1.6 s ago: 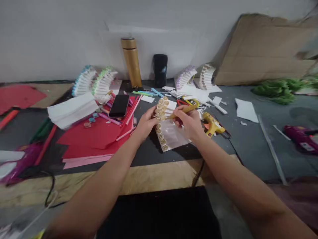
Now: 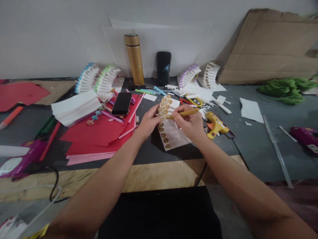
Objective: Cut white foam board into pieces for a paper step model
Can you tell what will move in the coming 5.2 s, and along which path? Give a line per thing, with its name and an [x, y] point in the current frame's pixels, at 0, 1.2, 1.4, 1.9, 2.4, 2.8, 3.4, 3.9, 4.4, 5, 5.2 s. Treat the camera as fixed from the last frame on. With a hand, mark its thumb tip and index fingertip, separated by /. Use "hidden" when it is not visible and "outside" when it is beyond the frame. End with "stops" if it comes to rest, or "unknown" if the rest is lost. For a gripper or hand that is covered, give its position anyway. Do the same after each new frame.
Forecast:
gold marker pen: [184, 114] [186, 111] [184, 112] [187, 110] [185, 113] [184, 115] [183, 114] [183, 115] [192, 107] [184, 113] [183, 113]
right hand: [174, 113]/[175, 117] [175, 110]/[177, 115] [175, 112]/[176, 115] [177, 109]/[178, 114] [175, 112]/[176, 115] [175, 114]/[176, 116] [175, 114]/[176, 116] [174, 115]/[175, 118] [181, 104]/[184, 109] [172, 113]/[176, 116] [173, 113]/[175, 117]

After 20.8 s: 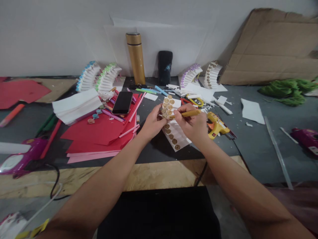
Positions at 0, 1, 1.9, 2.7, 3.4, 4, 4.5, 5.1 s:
gold marker pen: [185, 114] [193, 106] [189, 108] [188, 108] [188, 109] [184, 112] stops
right hand: [176, 112]/[177, 118] [185, 101]/[190, 109] [179, 106]/[182, 111] [179, 106]/[184, 111] [180, 105]/[184, 111] [173, 110]/[177, 115] stops

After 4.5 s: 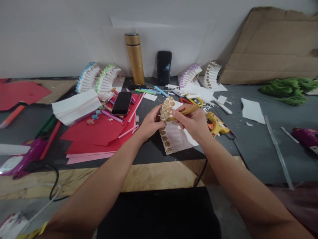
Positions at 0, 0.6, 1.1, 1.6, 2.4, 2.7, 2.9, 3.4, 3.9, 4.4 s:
folded white paper model with gold circles: [173, 127] [173, 127] [173, 127] [174, 120] stops
gold marker pen: [183, 113] [183, 112] [184, 112] [193, 104] [185, 113] [185, 113] [184, 113] [184, 113] [190, 110] [185, 111]
right hand: [172, 112]/[176, 117] [172, 110]/[175, 115] [172, 110]/[176, 115] [182, 103]/[185, 104] [174, 112]/[177, 115] [174, 113]/[178, 117] [174, 112]/[177, 116] [174, 113]/[176, 116] [179, 111]/[181, 112] [176, 115]/[177, 114]

